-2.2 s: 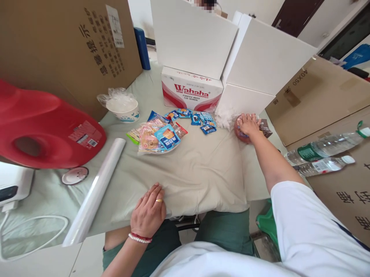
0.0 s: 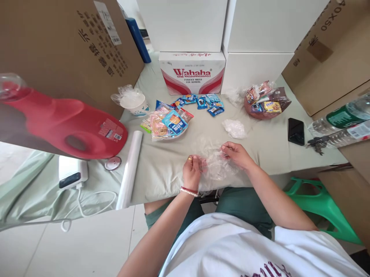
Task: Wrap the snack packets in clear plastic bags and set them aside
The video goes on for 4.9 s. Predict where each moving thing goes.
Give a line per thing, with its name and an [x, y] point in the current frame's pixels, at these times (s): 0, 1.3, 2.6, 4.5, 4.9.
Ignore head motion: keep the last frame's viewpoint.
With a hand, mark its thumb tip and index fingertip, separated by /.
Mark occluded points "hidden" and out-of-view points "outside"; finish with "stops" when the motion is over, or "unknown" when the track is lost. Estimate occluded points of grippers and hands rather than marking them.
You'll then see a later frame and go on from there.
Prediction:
clear plastic wrap sheet: [214, 163] [210, 158] stops
crumpled plastic wad: [235, 129] [235, 129] [233, 84] hidden hidden
left hand: [199, 153]/[200, 159] [195, 160]/[193, 147] stops
right hand: [220, 147]/[220, 151] [222, 183]/[214, 170] [234, 73]/[243, 77] [216, 114]/[210, 107] [218, 118]/[214, 113]

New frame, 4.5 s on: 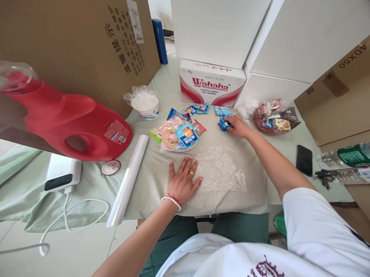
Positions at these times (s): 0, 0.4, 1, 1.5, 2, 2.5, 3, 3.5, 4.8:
clear plastic wrap sheet: [219, 171] [219, 171] [219, 171] [219, 171] [219, 171] [219, 171] [219, 171] [219, 171] [211, 180]
blue Oreo snack packets: [224, 124] [224, 128] [233, 134] [247, 140] [229, 154] [210, 169] [213, 169] [211, 163] [212, 167]
right hand: [227, 129]/[222, 121] [228, 134]/[225, 127] [234, 135]/[238, 130] [243, 147]/[242, 136] unknown

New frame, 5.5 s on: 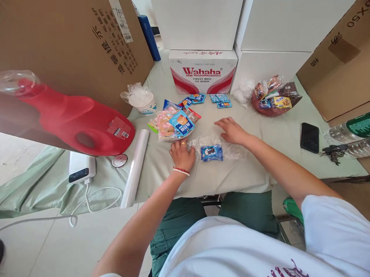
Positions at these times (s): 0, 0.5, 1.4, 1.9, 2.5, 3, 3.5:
clear plastic wrap sheet: [219, 151] [212, 146] [225, 150] [208, 153] [212, 144] hidden hidden
left hand: [192, 148]/[187, 140] [195, 149]/[186, 141] [212, 161]/[217, 154] [210, 163]/[215, 158] [180, 175]/[185, 170] [182, 173]/[186, 168] [182, 171]/[185, 167]
right hand: [222, 135]/[214, 125] [203, 131]/[206, 137] [225, 155]/[220, 150] [214, 147]/[210, 147] [217, 149]/[210, 143] unknown

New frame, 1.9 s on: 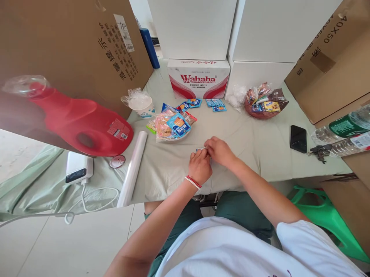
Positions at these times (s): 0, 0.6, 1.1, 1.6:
left hand: [206, 163]/[210, 158] [176, 174]/[182, 170] [179, 173]/[183, 167] [179, 170]/[181, 167]

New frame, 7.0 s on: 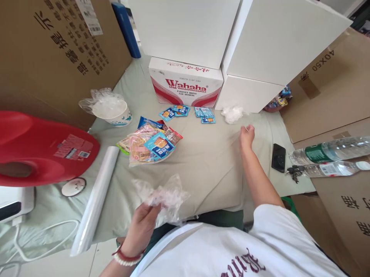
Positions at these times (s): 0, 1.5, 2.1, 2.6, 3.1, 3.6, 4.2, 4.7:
clear plastic wrap sheet: [164, 199] [203, 196] [196, 193] [198, 185] [206, 199] [228, 207] [204, 184] [204, 173]
left hand: [165, 201]/[166, 204] [188, 194]/[192, 190] [187, 186]/[180, 179] [175, 183]/[167, 177] [197, 177]/[188, 194] [192, 172]/[191, 197] [189, 168]/[183, 170] [181, 171]/[180, 163]
right hand: [242, 123]/[243, 123] [223, 173]/[215, 163] [204, 180]/[202, 175] [225, 153]/[222, 152] [222, 158]/[219, 157] [223, 155]/[220, 153] [229, 151]/[226, 148] [226, 142]/[228, 137]

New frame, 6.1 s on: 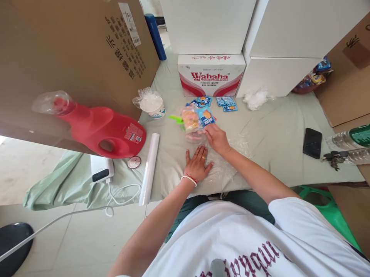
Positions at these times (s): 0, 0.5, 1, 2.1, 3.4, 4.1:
clear plastic bowl: [198, 129] [218, 101] [300, 114] [283, 103] stops
bunch of assorted snack packets: [195, 119] [212, 111] [216, 108] stops
orange cracker packet: hidden hidden [227, 115] [227, 115] [219, 151] [221, 152]
left hand: [212, 163]/[208, 149] [212, 163]/[208, 148] [212, 163]/[208, 148] [212, 162]/[208, 148] [200, 157]/[202, 147] [202, 156]/[202, 161]
right hand: [204, 131]/[202, 132] [228, 101]/[232, 104] [304, 121]/[309, 123] [281, 111]/[283, 109] [221, 156]/[215, 146] [235, 161]/[230, 161]

